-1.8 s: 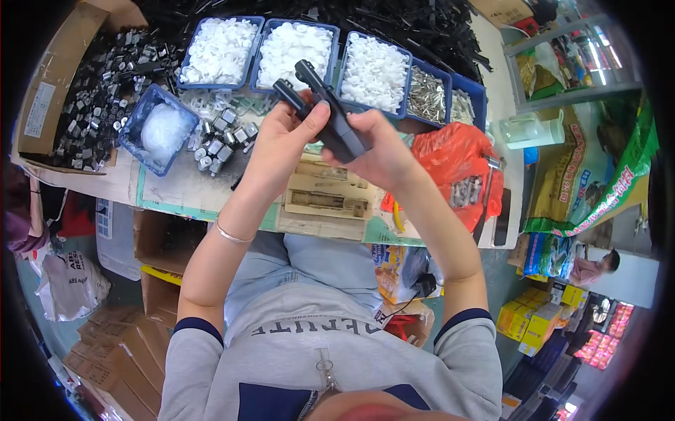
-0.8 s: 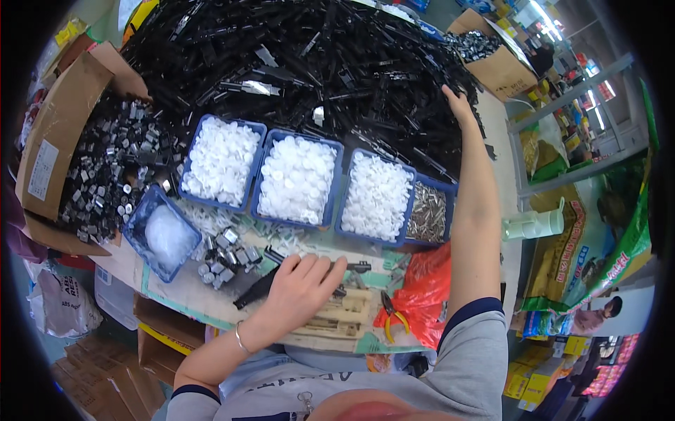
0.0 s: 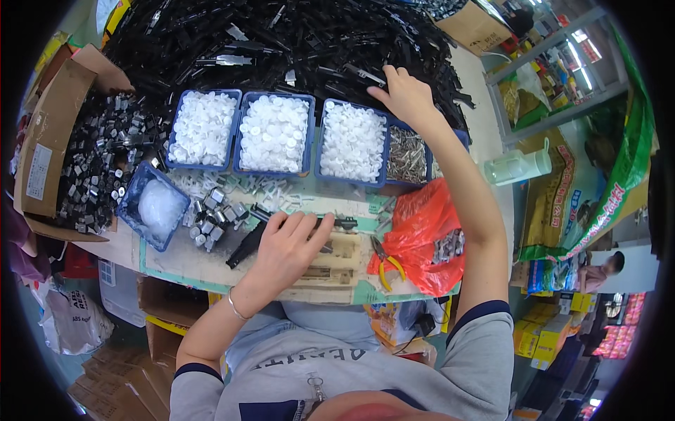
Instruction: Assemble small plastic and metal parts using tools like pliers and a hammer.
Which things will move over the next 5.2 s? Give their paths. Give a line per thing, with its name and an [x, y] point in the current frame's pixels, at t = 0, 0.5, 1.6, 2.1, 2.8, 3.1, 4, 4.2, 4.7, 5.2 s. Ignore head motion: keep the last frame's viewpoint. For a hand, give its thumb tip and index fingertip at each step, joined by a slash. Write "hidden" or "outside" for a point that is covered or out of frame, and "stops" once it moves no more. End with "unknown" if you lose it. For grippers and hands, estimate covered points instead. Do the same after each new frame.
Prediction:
black plastic housing half: [322, 248] [331, 253] [316, 271] stops
black plastic housing half: [325, 222] hidden [299, 215] stops
small silver motor: hidden hidden hidden hidden [304, 270] [293, 270] stops
small silver motor: hidden hidden hidden [225, 226] [253, 267] [256, 269] hidden hidden hidden hidden
left hand: [310, 240]/[329, 216] [319, 244]/[340, 225] [247, 217]/[249, 197] [234, 220]/[231, 204] [264, 263]/[259, 250] [255, 269]/[256, 259] [281, 279]/[292, 270] [281, 282]/[288, 272] [351, 150]/[351, 144] [356, 147]/[352, 144]
right hand: [372, 89]/[387, 70] [346, 239]/[338, 219] [305, 324]/[306, 309] outside [300, 283]/[298, 265] [302, 280]/[304, 270] [339, 281]/[347, 281] [341, 283]/[347, 280] [397, 156]/[401, 150] [396, 151]/[397, 149]

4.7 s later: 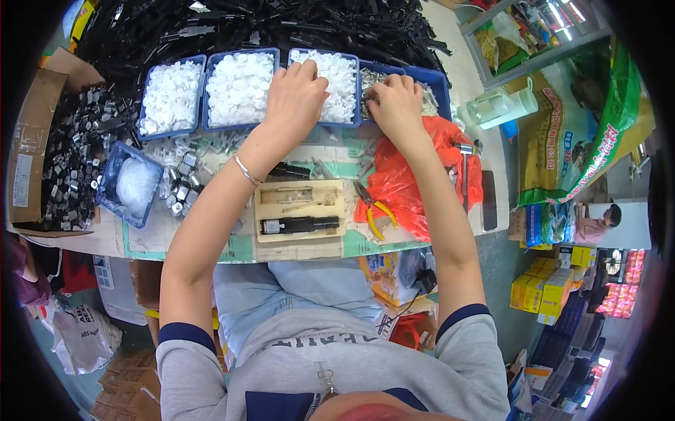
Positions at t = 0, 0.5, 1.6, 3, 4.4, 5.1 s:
small white plastic gear: hidden hidden [300, 223] [286, 224] stops
small white plastic gear: hidden hidden hidden hidden [297, 173] [300, 261]
left hand: [323, 94]/[322, 89] [328, 91]/[323, 88] [296, 227]/[282, 221] [254, 128]/[248, 120] [287, 177]/[289, 174] [295, 268]/[284, 242]
right hand: [374, 99]/[378, 92] [372, 95]/[373, 93] [314, 223]/[318, 214] [381, 99]/[385, 98] [307, 184]/[321, 185] [314, 261]/[311, 254]

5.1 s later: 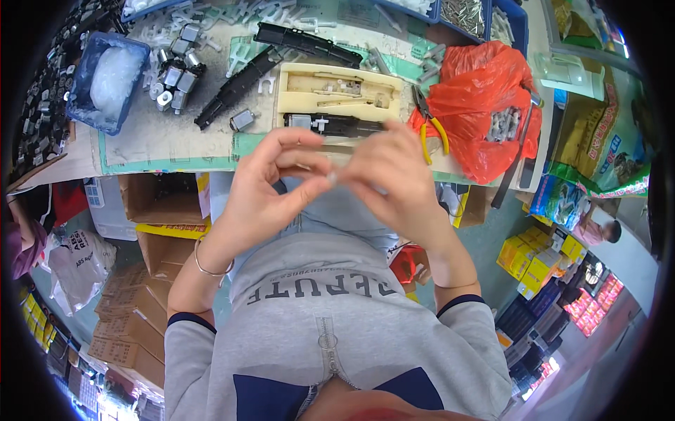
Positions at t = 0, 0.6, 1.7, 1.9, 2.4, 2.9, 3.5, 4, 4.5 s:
small white plastic gear: [333, 177] [331, 129] stops
small white plastic gear: hidden hidden hidden hidden [327, 67] [343, 95] [343, 154] [343, 126] [341, 125]
thin metal axle pin: hidden hidden hidden hidden [380, 65] [349, 99] hidden hidden hidden
left hand: [324, 186]/[315, 148] [329, 175]/[331, 137] outside outside [300, 58]/[325, 52] [325, 91]/[347, 80] [332, 164]/[336, 114] [322, 153]/[327, 131] [317, 152]/[330, 127]
right hand: [351, 178]/[350, 170] [353, 140]/[348, 128] [457, 12]/[455, 11] [456, 10]/[454, 6] [408, 54]/[427, 51] [353, 112]/[372, 124] [356, 167]/[355, 156] [356, 134]/[359, 130] [355, 134]/[359, 130]

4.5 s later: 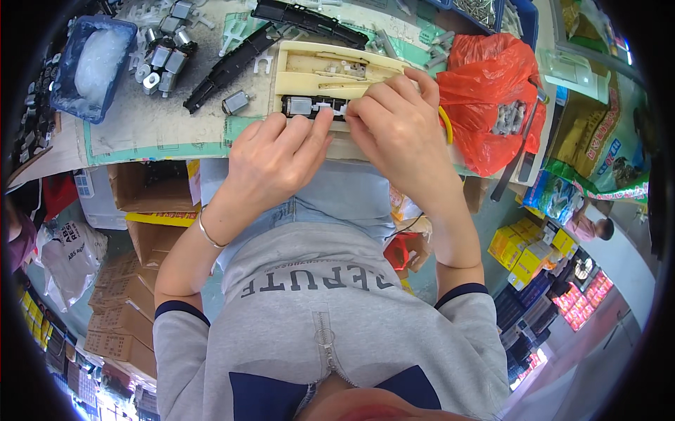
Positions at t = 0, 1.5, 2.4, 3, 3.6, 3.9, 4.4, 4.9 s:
white plastic forked plunger: hidden hidden [231, 73] [222, 77] [210, 83] [266, 94] [365, 109] [342, 109]
gray plastic nozzle tube: hidden hidden [388, 47] [375, 56] [305, 80] [312, 95] [385, 118] [361, 113]
left hand: [315, 138]/[331, 112] [229, 43]/[228, 34] [211, 78]/[212, 64] [98, 86]/[98, 82] [172, 101]/[166, 78] [234, 105]/[233, 88] [308, 139]/[325, 118] [321, 132]/[333, 111]
right hand: [357, 120]/[361, 116] [451, 72]/[453, 55] [397, 59]/[394, 38] [372, 81]/[382, 48] [318, 134]/[321, 71] [326, 143]/[332, 92] [390, 145]/[400, 124] [377, 136]/[382, 115]

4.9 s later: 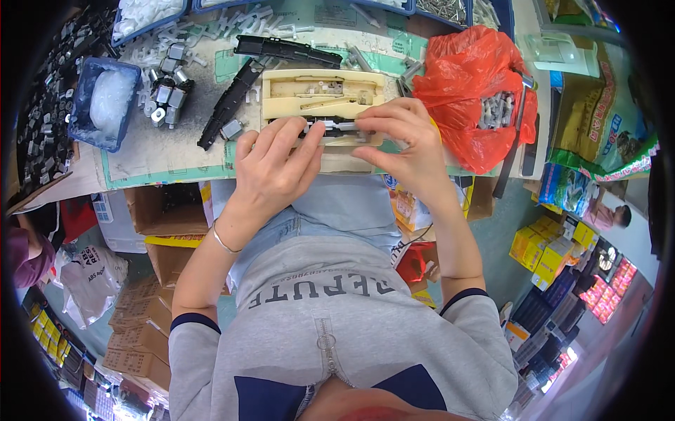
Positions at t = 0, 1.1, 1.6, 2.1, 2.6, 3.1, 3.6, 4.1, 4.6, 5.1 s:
black plastic housing cover: [229, 103] [313, 106] [349, 168] [310, 127] [288, 133] [252, 143] [281, 106] [329, 119] [333, 123] [333, 123]
white plastic forked plunger: [328, 125] hidden hidden hidden hidden hidden [322, 141] hidden hidden hidden
small black-handled hammer: [516, 132] [516, 132] [516, 132] [520, 99] [523, 107] [525, 115] [558, 160] [441, 147] [445, 150] [413, 163]
left hand: [312, 148]/[318, 127] [256, 171]/[256, 161] [323, 190]/[331, 163] [295, 163]/[293, 124] [275, 173]/[274, 134] [237, 179]/[233, 142] [255, 140]/[254, 112] [313, 134]/[321, 115] [310, 137]/[319, 119] [304, 142]/[319, 116]
right hand: [364, 146]/[365, 126] [287, 148]/[278, 105] [358, 181]/[346, 151] [505, 87]/[509, 81] [523, 73]/[528, 75] [523, 71]/[533, 69] [570, 123]/[559, 120] [419, 139]/[414, 123] [414, 132]/[413, 113] [386, 147]/[388, 115]

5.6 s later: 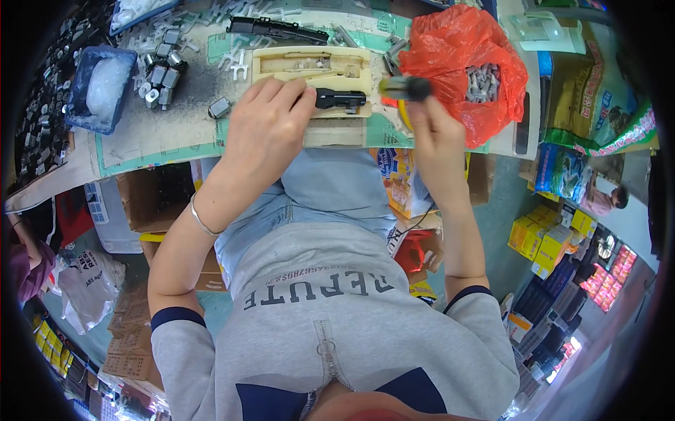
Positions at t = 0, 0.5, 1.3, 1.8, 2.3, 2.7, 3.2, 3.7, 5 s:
black plastic housing cover: [323, 98] [283, 98] [283, 98] [327, 98] [275, 77] [294, 105] [309, 100] [274, 133] hidden
black plastic housing half: hidden hidden hidden hidden [296, 73] [311, 96] [288, 120] [268, 143] hidden
small black-handled hammer: [420, 114] [335, 109] [297, 105] [513, 82] [508, 104] stops
yellow-handled cutting pliers: [403, 108] [403, 108] [403, 108] [403, 108] [407, 91] [408, 109] [366, 132] [410, 87] [410, 91]
left hand: [304, 110]/[309, 89] [317, 152]/[313, 153] [312, 156]/[315, 150] [314, 125]/[321, 109] [291, 75]/[287, 47] [303, 83]/[320, 61] [312, 108]/[317, 78] [236, 62]/[269, 66] [180, 188]/[167, 180]
right hand: [406, 106]/[399, 90] [324, 97]/[323, 71] [271, 88]/[274, 69] [509, 62]/[511, 64] [399, 108]/[412, 111] [405, 141]/[399, 149] [349, 168]/[368, 162] [404, 104]/[419, 102] [293, 75]/[293, 52]

